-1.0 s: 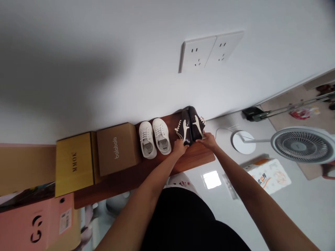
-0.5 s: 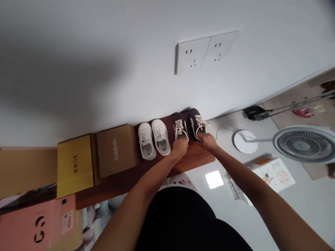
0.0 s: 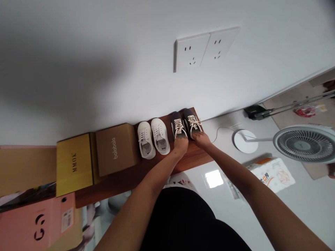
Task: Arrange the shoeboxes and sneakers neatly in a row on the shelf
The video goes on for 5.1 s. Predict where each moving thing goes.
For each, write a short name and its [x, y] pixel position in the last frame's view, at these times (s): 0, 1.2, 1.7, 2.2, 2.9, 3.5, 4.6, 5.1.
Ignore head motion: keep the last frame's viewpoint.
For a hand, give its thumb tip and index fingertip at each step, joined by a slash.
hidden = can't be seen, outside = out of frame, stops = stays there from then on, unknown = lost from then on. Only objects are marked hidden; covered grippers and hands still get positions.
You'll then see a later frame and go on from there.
yellow shoebox: [75, 163] [75, 163] [77, 164] [64, 172] [82, 166] [85, 164] [88, 163] [88, 163]
brown shoebox: [116, 149] [116, 149] [117, 149] [127, 149] [126, 150] [124, 149] [124, 145] [124, 145]
right hand: [193, 140]/[194, 139] [176, 154]/[178, 150] [129, 161]/[132, 160] [137, 164]/[144, 162] [126, 178]/[123, 174] [122, 180]/[118, 175] [171, 169]/[169, 163] [167, 151]/[166, 149]

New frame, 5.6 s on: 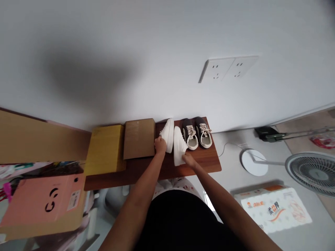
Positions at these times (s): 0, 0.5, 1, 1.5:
right hand: [182, 157]/[182, 158] [194, 153]/[193, 147] [215, 138]/[213, 142] [213, 150]/[214, 148]

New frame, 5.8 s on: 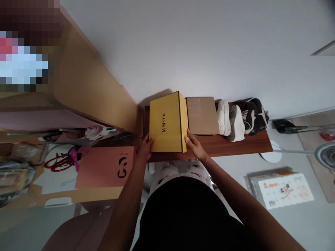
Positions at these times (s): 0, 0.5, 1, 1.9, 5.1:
right hand: [186, 139]/[186, 130] [181, 135]/[178, 133] [176, 130]/[176, 130] [216, 118]/[216, 115] [227, 124]/[219, 122]

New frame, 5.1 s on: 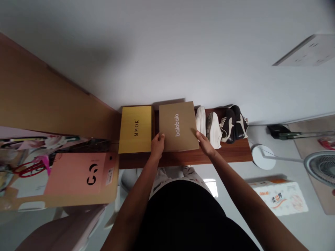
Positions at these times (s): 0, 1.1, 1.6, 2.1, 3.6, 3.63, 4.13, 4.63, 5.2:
brown shoebox: [178, 126] [172, 125] stops
white sneaker: [201, 121] [201, 121] [201, 121] hidden [193, 122] stops
white sneaker: [214, 130] [214, 130] [214, 130] [212, 130] [207, 122] [207, 122] [206, 122] [207, 124] [207, 124]
black sneaker with cream laces: [228, 126] [228, 126] [228, 126] [228, 126] [228, 126] [228, 126] [228, 126] [227, 125] [222, 121]
left hand: [163, 134]/[164, 133] [159, 133]/[158, 130] [192, 138]/[188, 131] unknown
right hand: [196, 134]/[193, 130] [183, 131]/[182, 130] [211, 140]/[211, 138] [210, 147]/[212, 147] [207, 140]/[206, 137] [207, 139]/[206, 137] [205, 138]/[205, 136] [239, 132]/[242, 130] [235, 136]/[240, 135]

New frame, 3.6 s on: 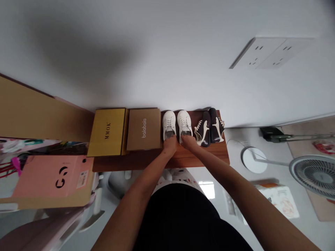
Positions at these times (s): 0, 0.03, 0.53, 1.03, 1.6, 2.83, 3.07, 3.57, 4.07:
yellow shoebox: [108, 132] [108, 132] [108, 132] [108, 132] [108, 132] [108, 132] [108, 132] [108, 132] [97, 133]
left hand: [175, 140]/[175, 140] [175, 140]/[175, 140] [174, 140]/[174, 139] [201, 147]/[200, 139] [205, 144]/[202, 140] [207, 137]/[206, 138] [209, 137]/[207, 135] [131, 154]/[134, 157] [87, 154]/[83, 153]
right hand: [182, 144]/[182, 141] [182, 143]/[182, 141] [180, 142]/[181, 140] [214, 136]/[219, 135] [212, 140]/[217, 140] [212, 138]/[211, 138] [213, 140]/[213, 136] [162, 155]/[165, 156] [147, 148]/[157, 147]

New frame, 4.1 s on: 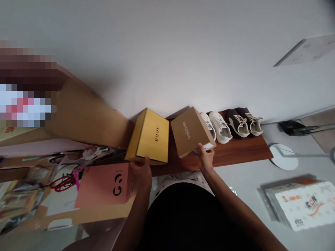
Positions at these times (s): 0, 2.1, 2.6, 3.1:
black sneaker with cream laces: [237, 123] [238, 119] [244, 124] [244, 127]
left hand: [147, 156]/[142, 156] [248, 133]/[246, 130] [247, 131]/[244, 132] [230, 151]/[229, 148]
right hand: [200, 145]/[204, 144] [250, 134]/[247, 132] [266, 122]/[263, 131] unknown

